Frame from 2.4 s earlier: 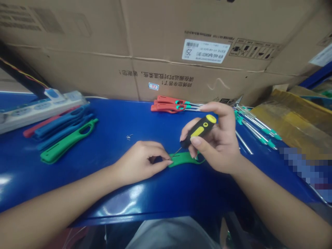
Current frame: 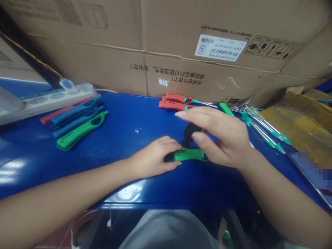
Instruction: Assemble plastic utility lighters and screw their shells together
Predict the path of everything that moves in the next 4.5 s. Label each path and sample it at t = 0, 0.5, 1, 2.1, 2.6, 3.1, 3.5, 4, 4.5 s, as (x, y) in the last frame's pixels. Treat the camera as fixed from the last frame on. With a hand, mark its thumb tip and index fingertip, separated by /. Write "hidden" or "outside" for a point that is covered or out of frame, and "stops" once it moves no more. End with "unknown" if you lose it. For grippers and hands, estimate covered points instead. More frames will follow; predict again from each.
black and yellow screwdriver: (190, 134) (196, 131) (195, 130) (193, 130) (198, 134) (197, 143) (194, 140) (195, 138) (197, 137)
right hand: (191, 139)/(178, 123) (196, 137)/(188, 119) (195, 132)/(184, 113) (201, 130)/(184, 114) (187, 140)/(187, 129) (202, 144)/(186, 129) (199, 142)/(178, 130) (193, 141)/(183, 130) (187, 142)/(188, 134)

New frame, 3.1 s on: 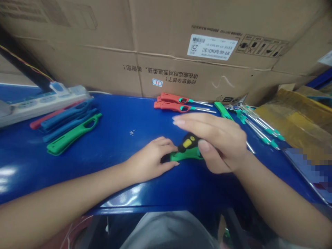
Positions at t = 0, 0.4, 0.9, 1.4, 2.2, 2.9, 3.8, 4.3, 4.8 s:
black and yellow screwdriver: (188, 142) (185, 139) (188, 137) (189, 136) (215, 136) (205, 135) (192, 131) (244, 106) (228, 122)
green utility lighter: (187, 154) (186, 154) (185, 154) (183, 154) (179, 155) (181, 155) (187, 154) (176, 144) (178, 96)
left hand: (179, 163)/(182, 155) (179, 162)/(181, 156) (178, 163)/(181, 157) (179, 163)/(181, 156) (180, 161)/(182, 156) (179, 161)/(181, 157) (179, 163)/(184, 154) (160, 146)/(162, 144) (169, 103)/(169, 95)
right hand: (193, 144)/(176, 129) (190, 142)/(169, 130) (184, 141)/(174, 130) (179, 142)/(180, 134) (187, 140)/(180, 130) (189, 142)/(177, 133) (182, 140)/(175, 125) (235, 102)/(233, 103) (229, 128)/(222, 125)

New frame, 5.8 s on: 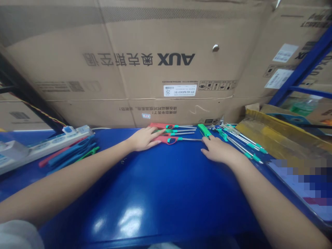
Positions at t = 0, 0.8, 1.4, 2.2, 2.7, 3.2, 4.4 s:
blue lighter shell half: hidden hidden hidden hidden (155, 168) (158, 165) (164, 161)
blue lighter shell half: hidden hidden hidden hidden (155, 172) (158, 169) (164, 174)
left hand: (160, 141)/(165, 130) (159, 142)/(164, 136) (149, 142)/(151, 137) (83, 137)/(82, 131) (153, 175)/(155, 168) (153, 174)/(156, 158) (155, 173)/(160, 164)
right hand: (203, 149)/(203, 144) (199, 147)/(200, 140) (195, 148)/(195, 142) (184, 150)/(181, 150) (170, 177)/(167, 172) (172, 169)/(171, 168) (176, 171)/(187, 171)

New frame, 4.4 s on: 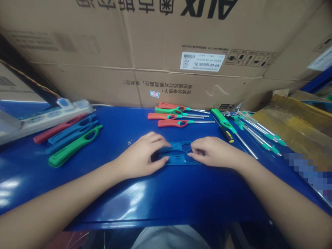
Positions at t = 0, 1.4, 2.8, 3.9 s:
metal lighter nozzle tube with wires: hidden (255, 118) (183, 148) (179, 153)
left hand: (167, 158)/(172, 149) (164, 163)/(168, 156) (172, 153)/(175, 149) (173, 156)/(173, 156)
right hand: (189, 157)/(202, 158) (248, 117)/(251, 118) (188, 152)/(181, 148) (186, 155)/(177, 150)

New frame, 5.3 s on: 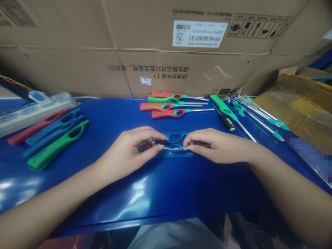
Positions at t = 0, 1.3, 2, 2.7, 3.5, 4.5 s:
blue lighter shell half: (173, 153) (175, 155) (174, 156) (174, 156) (172, 156) (168, 157)
metal lighter nozzle tube with wires: (190, 147) (194, 155) (192, 156) (192, 155) (188, 155) (184, 154)
left hand: (163, 148)/(168, 141) (165, 151)/(171, 148) (164, 158)/(171, 147) (164, 158)/(169, 147) (165, 161)/(170, 149) (163, 152)/(168, 153)
right hand: (188, 148)/(185, 152) (197, 159)/(201, 157) (194, 161)/(198, 160) (192, 160)/(199, 158) (188, 155)/(184, 152) (179, 155)/(183, 158)

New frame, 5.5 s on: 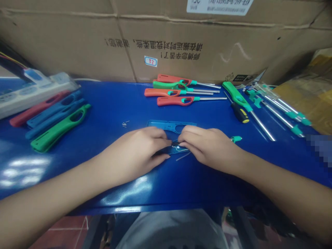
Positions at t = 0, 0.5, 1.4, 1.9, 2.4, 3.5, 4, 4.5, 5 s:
left hand: (167, 154)/(172, 148) (169, 156)/(172, 148) (169, 155)/(175, 142) (169, 155)/(176, 141) (169, 155)/(175, 145) (165, 156)/(172, 150) (167, 153)/(175, 147) (166, 153)/(177, 152) (165, 154)/(178, 156)
right hand: (183, 143)/(181, 145) (188, 142)/(183, 145) (188, 141)/(184, 144) (187, 142)/(184, 144) (190, 142)/(185, 145) (182, 142)/(185, 145) (182, 143)/(186, 148) (189, 148)/(186, 154) (192, 152)/(189, 155)

